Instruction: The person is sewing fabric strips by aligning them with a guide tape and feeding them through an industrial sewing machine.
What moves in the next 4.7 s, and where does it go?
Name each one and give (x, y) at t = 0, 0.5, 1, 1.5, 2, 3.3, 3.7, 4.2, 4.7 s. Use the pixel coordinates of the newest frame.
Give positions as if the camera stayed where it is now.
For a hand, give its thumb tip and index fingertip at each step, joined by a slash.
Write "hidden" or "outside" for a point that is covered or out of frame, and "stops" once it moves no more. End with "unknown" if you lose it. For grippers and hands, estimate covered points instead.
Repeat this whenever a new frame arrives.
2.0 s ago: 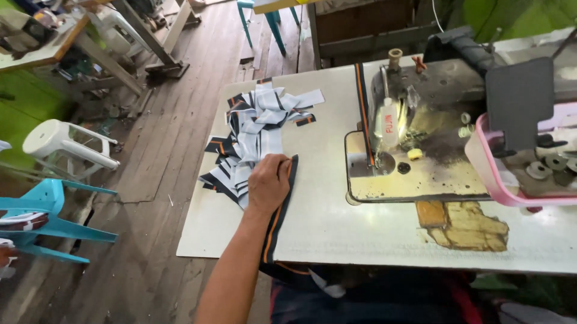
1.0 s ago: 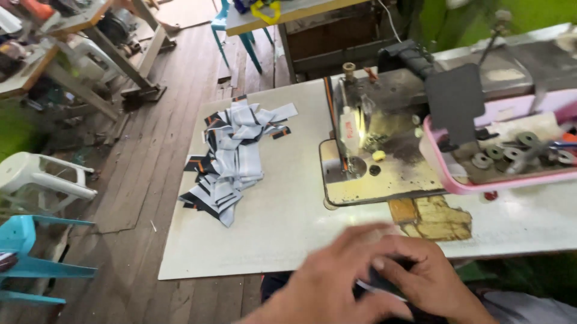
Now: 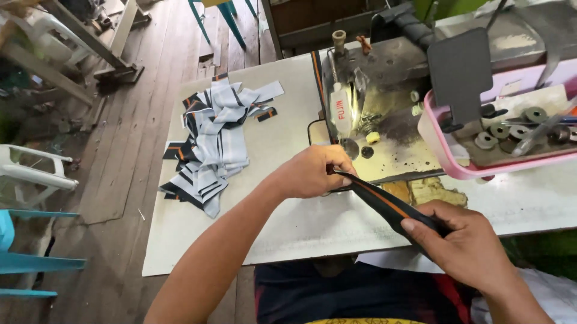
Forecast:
black fabric strip with orange stripe and white backing: (389, 206) (391, 208) (373, 184) (350, 215) (348, 218) (348, 222) (347, 222) (349, 217) (350, 210)
left hand: (349, 180)/(354, 180) (346, 196)/(340, 191) (340, 165)/(345, 170) (331, 178)/(331, 177) (338, 185)/(322, 173) (339, 192)/(337, 183) (348, 198)/(340, 181) (351, 186)/(344, 170) (352, 184)/(346, 167)
right hand: (407, 222)/(405, 223) (414, 219)/(415, 224) (399, 230)/(400, 217) (368, 258)/(368, 240) (360, 267)/(357, 253) (351, 195)/(344, 185) (353, 192)/(344, 184) (362, 169)/(357, 160) (360, 167)/(346, 159)

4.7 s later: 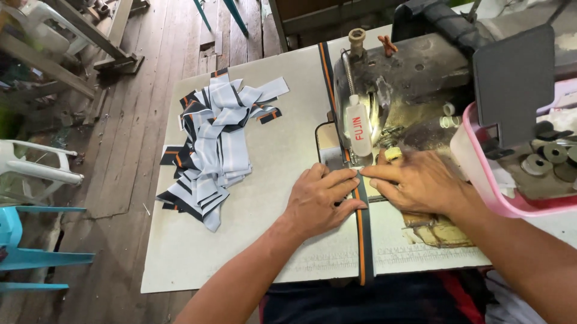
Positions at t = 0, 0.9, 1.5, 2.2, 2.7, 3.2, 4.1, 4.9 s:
black fabric strip with orange stripe and white backing: (363, 229) (365, 230) (364, 226) (366, 224) (366, 228) (368, 240) (366, 243) (363, 225)
left hand: (365, 201)/(358, 181) (364, 201)/(354, 177) (365, 197)/(353, 173) (366, 195)/(352, 172) (363, 192)/(353, 164) (358, 200)/(352, 177) (368, 217)/(357, 185) (370, 233)/(355, 190)
right hand: (374, 181)/(358, 171) (376, 181)/(357, 168) (375, 181)/(366, 173) (374, 178)/(366, 167) (388, 283)/(376, 284) (371, 300)/(364, 300) (372, 309)/(380, 321) (368, 284)/(368, 254)

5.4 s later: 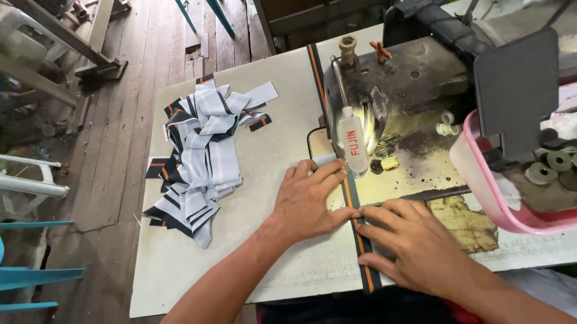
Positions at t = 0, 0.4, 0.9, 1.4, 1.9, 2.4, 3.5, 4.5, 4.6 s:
black fabric strip with orange stripe and white backing: (359, 229) (360, 226) (359, 227) (367, 251) (364, 256) (359, 240) (359, 227) (358, 218) (355, 213)
left hand: (358, 211)/(344, 171) (354, 189)/(342, 153) (325, 165)/(325, 146) (342, 202)/(342, 184) (357, 233)/(349, 201) (368, 252)/(348, 202) (366, 249)/(351, 201) (359, 225)/(349, 185) (357, 216)/(347, 177)
right hand: (358, 262)/(358, 231) (356, 236)/(354, 201) (389, 319)/(378, 301) outside outside outside/(372, 323) (372, 292)/(362, 251) (365, 261)/(360, 222) (363, 252)/(358, 213)

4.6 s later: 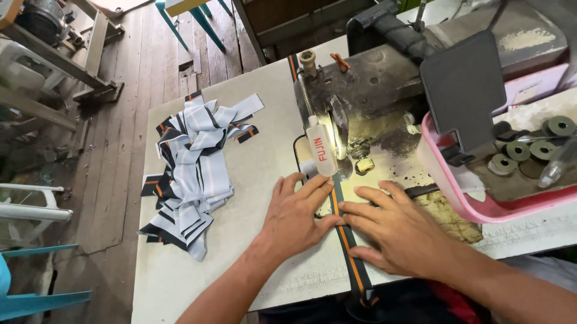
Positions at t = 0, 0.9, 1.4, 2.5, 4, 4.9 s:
black fabric strip with orange stripe and white backing: (340, 216) (342, 212) (355, 237) (344, 219) (337, 200) (337, 202)
left hand: (342, 218)/(331, 181) (318, 182)/(320, 159) (329, 220)/(328, 193) (354, 258)/(341, 218) (342, 229)/(332, 191) (315, 183)/(316, 161)
right hand: (350, 253)/(343, 215) outside outside (365, 322)/outside (347, 250)/(348, 224) (370, 279)/(361, 260)

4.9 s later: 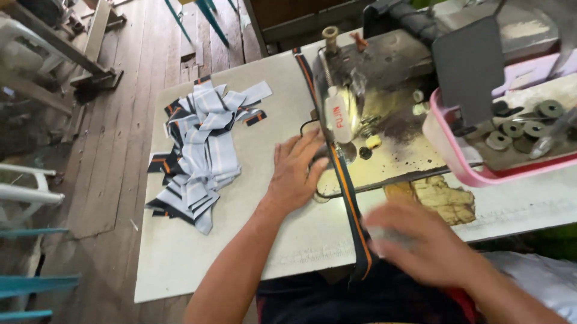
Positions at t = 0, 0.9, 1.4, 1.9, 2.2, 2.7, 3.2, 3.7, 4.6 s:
black fabric strip with orange stripe and white backing: (343, 180) (347, 196) (347, 193) (344, 182) (340, 178) (340, 174) (341, 175) (339, 165) (347, 184)
left hand: (324, 160)/(325, 141) (341, 213)/(341, 189) (354, 221)/(346, 192) (356, 222)/(347, 191) (353, 222)/(342, 191) (353, 220)/(342, 194) (343, 199)/(336, 171) (339, 178)/(333, 153) (321, 203)/(321, 184)
right hand: (374, 244)/(366, 228) (371, 314)/(367, 308) (375, 309)/(376, 305) (375, 310)/(385, 310) (385, 278)/(382, 271) (357, 254)/(356, 234) (349, 230)/(346, 210) (345, 204)/(345, 187) (380, 280)/(382, 283)

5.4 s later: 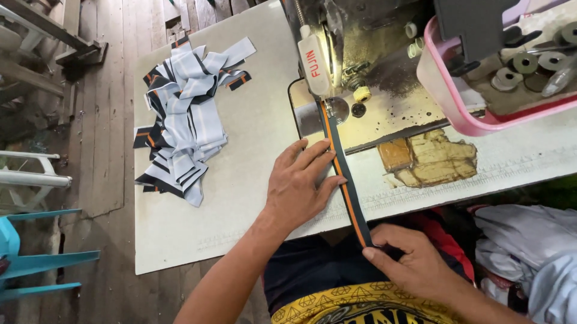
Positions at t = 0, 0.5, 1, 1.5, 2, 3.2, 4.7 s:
black fabric strip with orange stripe and white backing: (334, 140) (334, 137) (332, 126) (327, 121) (328, 113) (328, 115) (330, 119)
left hand: (344, 179)/(333, 152) (348, 182)/(335, 153) (345, 176)/(332, 150) (332, 145)/(327, 122) (329, 127)/(325, 105) (340, 179)/(339, 181) (341, 165)/(336, 146)
right hand: (365, 248)/(376, 256) (374, 231)/(375, 226) (350, 209)/(353, 189) (345, 177)/(337, 152) (341, 155)/(338, 135) (358, 213)/(352, 189) (358, 223)/(345, 185)

